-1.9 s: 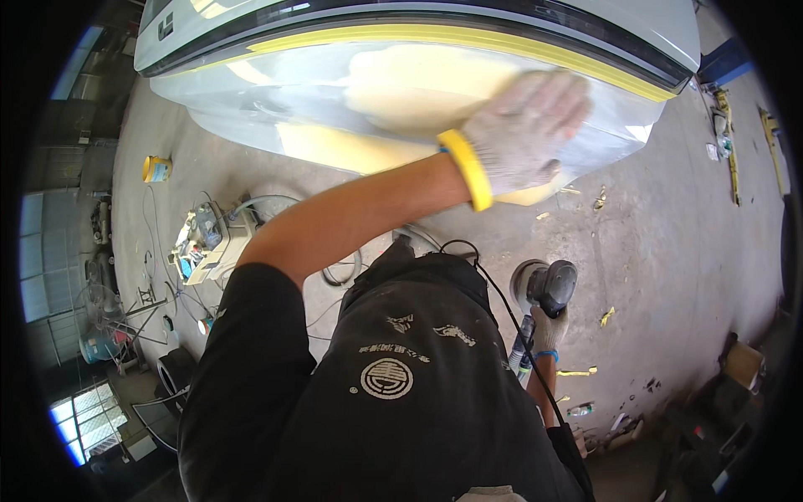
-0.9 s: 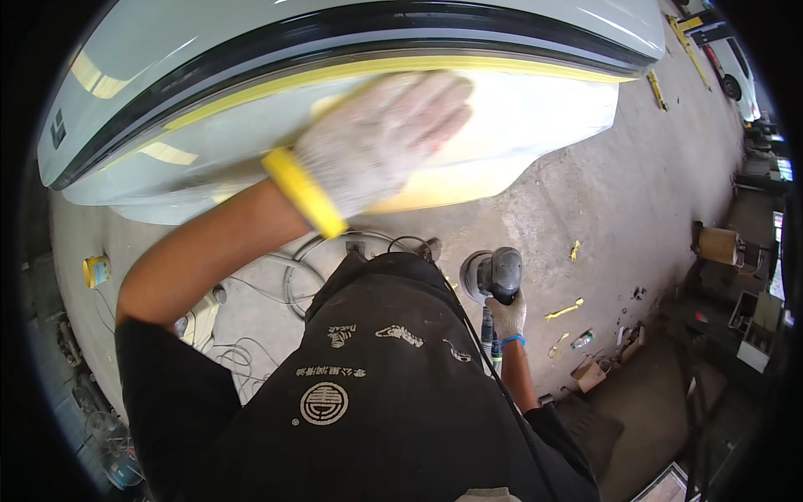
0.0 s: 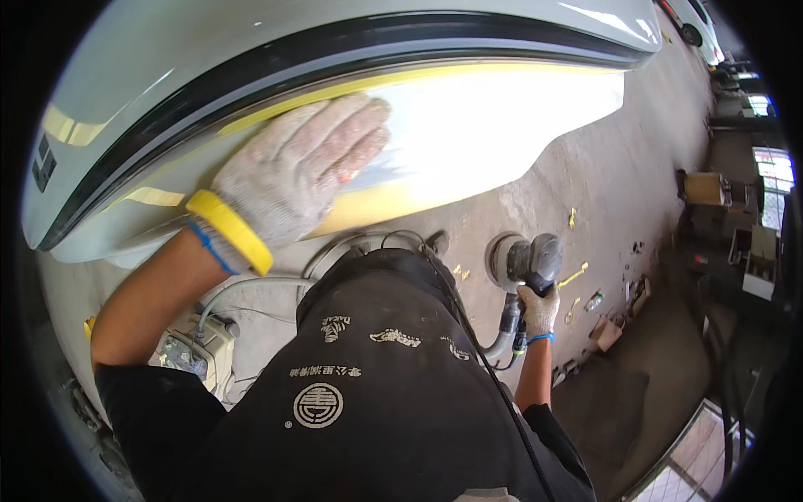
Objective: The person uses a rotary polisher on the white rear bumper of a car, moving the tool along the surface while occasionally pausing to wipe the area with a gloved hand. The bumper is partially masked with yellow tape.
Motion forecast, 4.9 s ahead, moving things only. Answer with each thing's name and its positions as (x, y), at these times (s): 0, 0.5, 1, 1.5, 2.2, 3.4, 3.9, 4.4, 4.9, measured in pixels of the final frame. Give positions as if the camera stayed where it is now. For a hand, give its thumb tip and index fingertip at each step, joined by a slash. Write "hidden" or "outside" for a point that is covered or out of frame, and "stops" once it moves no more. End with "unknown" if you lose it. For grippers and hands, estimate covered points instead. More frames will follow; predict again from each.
black and grey rotary polisher: (527, 262) (604, 249) (608, 182) (611, 193) (641, 176) (644, 173) (651, 184) (640, 186) (630, 206)
left hand: (325, 179)/(375, 130) (433, 148)/(478, 108) (348, 209)/(391, 144) (353, 214)/(390, 151) (350, 214)/(386, 141) (361, 201)/(390, 128) (508, 138)/(551, 90) (401, 194)/(438, 127) (415, 209)/(440, 150)
right hand: (521, 290)/(533, 276) (595, 301)/(605, 284) (613, 252)/(637, 205) (606, 251)/(638, 200) (639, 235)/(648, 215) (639, 223)/(645, 217) (646, 234)/(656, 219) (637, 240)/(656, 212) (628, 250)/(653, 218)

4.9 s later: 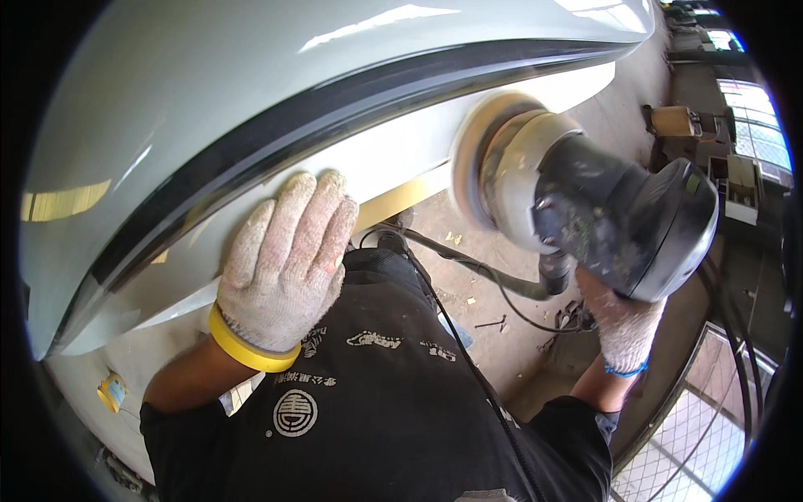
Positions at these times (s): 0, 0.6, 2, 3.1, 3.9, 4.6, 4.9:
black and grey rotary polisher: (583, 205) (566, 254) (598, 169) (545, 233) (582, 182) (484, 282) (494, 263)
left hand: (328, 261)/(331, 199) (344, 263)/(319, 199) (386, 238)/(348, 175) (420, 253)/(385, 173) (498, 133)/(531, 64) (427, 175)/(451, 87) (448, 170)/(481, 95)
right hand: (584, 261)/(616, 212) (592, 279)/(627, 227) (616, 200)/(625, 167) (572, 287)/(603, 197) (585, 213)/(592, 201) (484, 293)/(490, 281) (490, 275)/(502, 261)

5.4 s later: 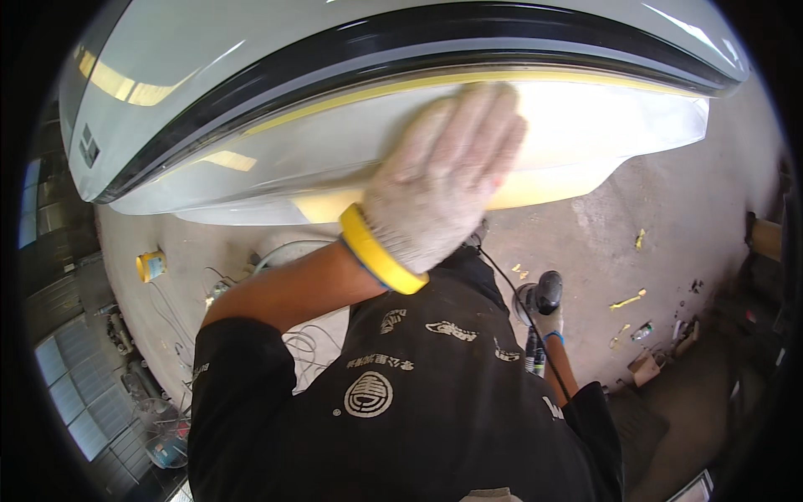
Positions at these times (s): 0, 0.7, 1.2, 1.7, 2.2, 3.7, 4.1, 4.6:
black and grey rotary polisher: (541, 296) (531, 297) (533, 294) (530, 296) (540, 295) (527, 293) (530, 297) (511, 295)
left hand: (464, 169)/(509, 115) (383, 171)/(425, 140) (438, 163)/(499, 139) (399, 199)/(420, 147) (541, 179)/(609, 140) (363, 176)/(319, 113) (621, 138)/(654, 101) (528, 135)/(596, 95)
right hand: (532, 312)/(553, 300) (526, 317)/(546, 303) (525, 316)/(546, 302) (524, 316)/(545, 301) (527, 310)/(548, 294) (520, 307)/(538, 297) (520, 308)/(540, 301) (502, 308)/(522, 304)

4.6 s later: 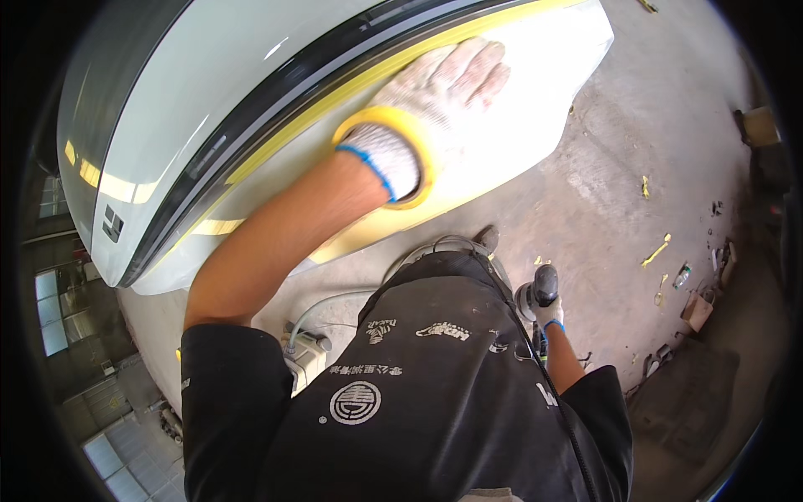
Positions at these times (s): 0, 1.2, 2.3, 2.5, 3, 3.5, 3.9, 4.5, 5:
black and grey rotary polisher: (538, 291) (537, 328) (517, 322) (515, 323) (519, 327) (529, 321) (540, 313) (565, 296) (574, 258)
left hand: (466, 130)/(504, 65) (571, 86)/(587, 44) (437, 126)/(487, 77) (412, 140)/(461, 86) (408, 129)/(448, 86) (509, 91)/(539, 55) (418, 134)/(452, 88) (372, 162)/(392, 121) (555, 93)/(571, 45)
right hand: (533, 307)/(552, 296) (525, 343)/(546, 334) (504, 338)/(527, 331) (501, 338)/(525, 332) (504, 344)/(527, 335) (519, 343)/(543, 326) (527, 332)/(548, 319) (557, 320)/(576, 301) (575, 277)/(586, 258)

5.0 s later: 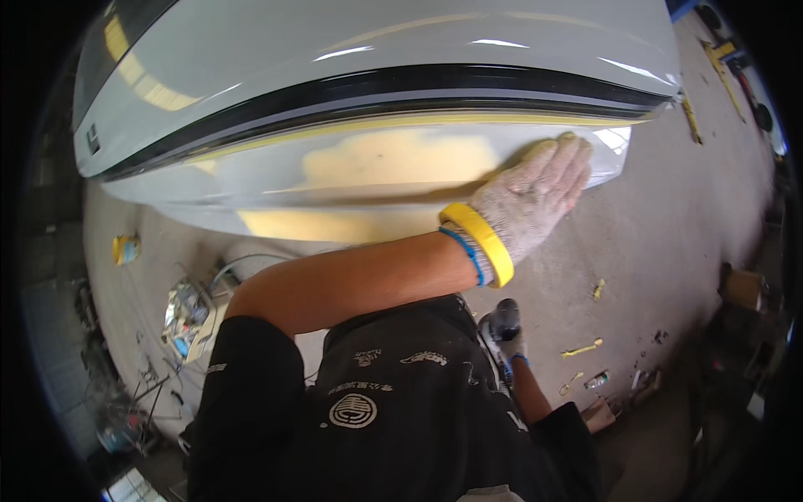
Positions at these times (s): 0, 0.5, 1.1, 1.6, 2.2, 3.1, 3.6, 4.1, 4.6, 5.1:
black and grey rotary polisher: (501, 323) (520, 308) (520, 304) (490, 319) (399, 304) (451, 281) (515, 276) (398, 291) (334, 295) (486, 295)
left hand: (531, 193)/(570, 161) (257, 217)/(210, 173) (302, 259)/(289, 250) (304, 225)/(303, 221) (268, 248)/(271, 244) (386, 227)/(432, 204) (385, 299)/(403, 285) (375, 275)/(393, 282) (315, 284)/(338, 292) (410, 301)/(416, 291)
right hand: (493, 339)/(512, 327) (514, 325)/(529, 312) (514, 325)/(529, 311) (474, 352)/(497, 339) (398, 343)/(409, 324) (434, 321)/(474, 299) (490, 312)/(517, 297) (388, 334)/(434, 301) (335, 335)/(370, 298) (459, 331)/(495, 314)

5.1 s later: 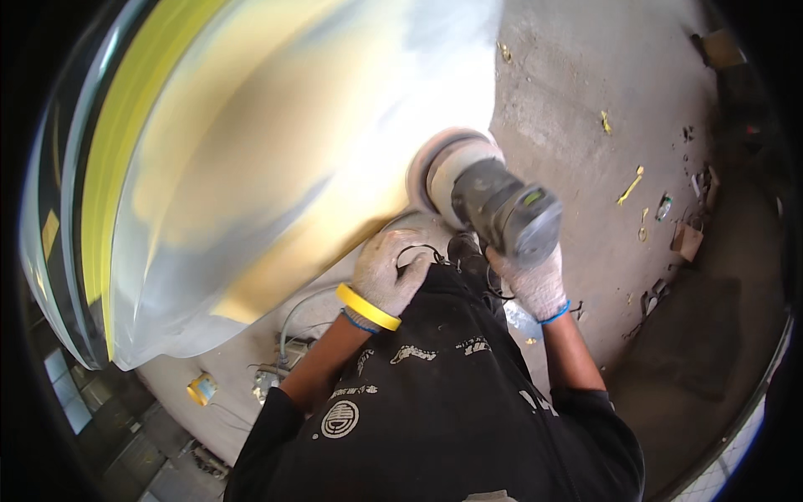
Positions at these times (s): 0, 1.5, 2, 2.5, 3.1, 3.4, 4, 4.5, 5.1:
black and grey rotary polisher: (487, 197) (496, 181) (503, 159) (481, 176) (492, 189) (485, 156) (521, 219) (501, 186) (506, 155)
left hand: (418, 257)/(418, 243) (382, 242)/(387, 233) (383, 240)/(385, 232) (381, 243)/(385, 233) (380, 245)/(382, 236) (389, 235)/(396, 216) (440, 155)/(468, 97) (358, 250)/(376, 203) (358, 266)/(371, 228)
right hand: (487, 250)/(509, 209) (502, 237)/(523, 193) (503, 225)/(524, 184) (490, 238)/(513, 190) (492, 245)/(515, 199) (496, 222)/(516, 173) (525, 264)/(536, 241) (506, 242)/(527, 201) (511, 217)/(533, 186)

